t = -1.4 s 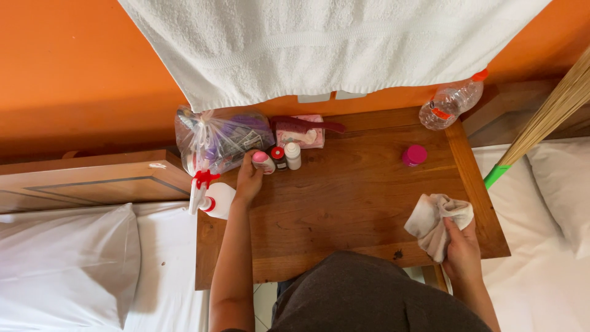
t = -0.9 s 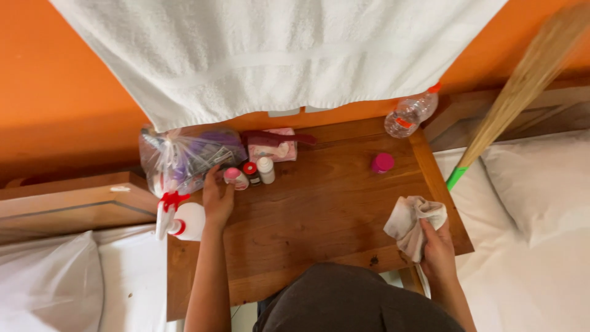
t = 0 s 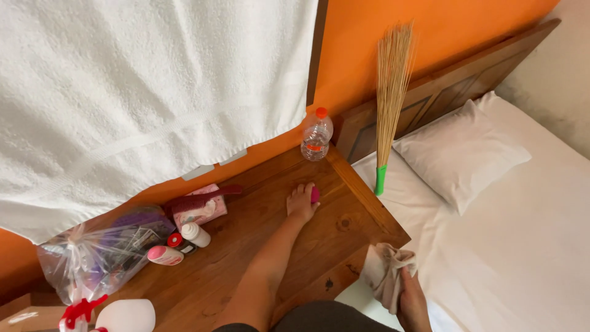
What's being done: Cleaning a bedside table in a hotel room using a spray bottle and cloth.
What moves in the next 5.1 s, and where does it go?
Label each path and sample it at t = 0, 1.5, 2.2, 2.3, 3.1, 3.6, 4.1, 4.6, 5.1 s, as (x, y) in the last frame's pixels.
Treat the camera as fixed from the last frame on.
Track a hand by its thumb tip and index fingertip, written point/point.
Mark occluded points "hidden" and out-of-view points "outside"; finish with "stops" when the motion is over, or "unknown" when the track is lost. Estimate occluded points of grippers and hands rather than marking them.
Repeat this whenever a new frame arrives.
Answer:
white cleaning cloth: (387, 272) (215, 273) (194, 267) (185, 273) (242, 265) (305, 259) (300, 245) (275, 250) (369, 278)
white spray bottle with red trigger: (118, 316) (118, 316) (118, 316) (118, 316) (118, 316) (118, 316) (118, 316) (131, 313) (222, 321)
small magenta jar: (313, 195) (225, 307) (159, 325) (162, 325) (179, 294) (182, 263) (187, 268) stops
left hand: (320, 206)/(312, 183) (252, 308)/(202, 281) (184, 330)/(127, 302) (193, 328)/(133, 303) (202, 300)/(168, 294) (197, 265)/(172, 265) outside (119, 323)/(112, 300) (235, 289)/(228, 294)
right hand: (408, 266)/(400, 253) (214, 280)/(212, 268) (199, 271)/(193, 261) (196, 275)/(186, 270) (235, 253)/(234, 249) (304, 244)/(305, 239) (298, 240)/(304, 231) (274, 244)/(280, 234) (373, 270)/(378, 265)

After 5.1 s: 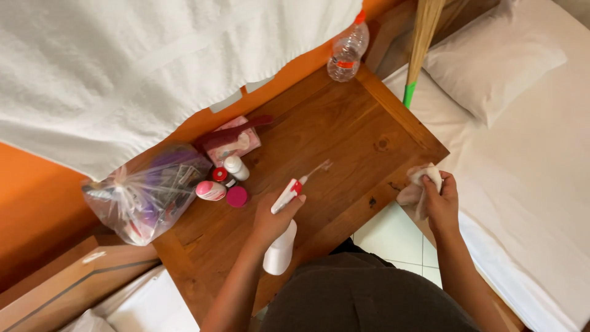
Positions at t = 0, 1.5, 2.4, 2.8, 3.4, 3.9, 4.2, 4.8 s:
white cleaning cloth: (421, 186) (347, 94) (347, 169) (423, 132) (415, 115) (305, 154) (276, 177) (408, 154)
white spray bottle with red trigger: (280, 235) (305, 257) (315, 218) (317, 204) (284, 230) (225, 305) (213, 318) (284, 221)
left hand: (300, 199)/(292, 205) (292, 228)/(276, 219) (318, 204)/(301, 190) (324, 189)/(313, 175) (288, 218)/(277, 204) (217, 299)/(200, 285) (203, 309)/(185, 298) (290, 213)/(279, 197)
right hand: (426, 178)/(430, 174) (343, 105)/(342, 95) (355, 178)/(349, 169) (422, 137)/(428, 128) (406, 126)/(417, 116) (311, 164)/(303, 155) (281, 190)/(274, 175) (392, 164)/(399, 153)

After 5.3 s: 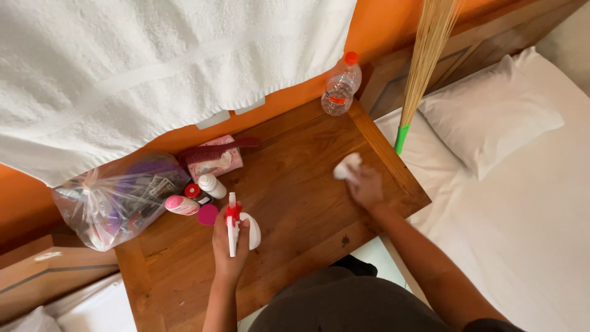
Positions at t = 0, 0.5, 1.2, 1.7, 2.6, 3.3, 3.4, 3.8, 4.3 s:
white cleaning cloth: (348, 167) (296, 222) (285, 215) (268, 156) (332, 171) (372, 180) (385, 158) (396, 196) (377, 151)
white spray bottle with red trigger: (242, 230) (246, 215) (241, 220) (240, 216) (248, 207) (253, 206) stops
clear plastic bottle with orange cap: (341, 86) (341, 86) (341, 86) (341, 86) (341, 86) (341, 86) (341, 86) (348, 93) (331, 110)
left hand: (244, 220)/(232, 203) (240, 207)/(223, 197) (237, 215)/(220, 205) (235, 208)/(218, 203) (254, 201)/(215, 193) (334, 158)/(320, 145) (342, 140)/(334, 127) (353, 89)/(342, 72) (328, 111)/(315, 100)
right hand: (348, 180)/(346, 167) (310, 221)/(294, 215) (296, 216)/(280, 217) (278, 166)/(264, 160) (342, 177)/(329, 169) (376, 193)/(368, 185) (385, 172)/(382, 164) (398, 208)/(394, 193) (376, 161)/(376, 149)

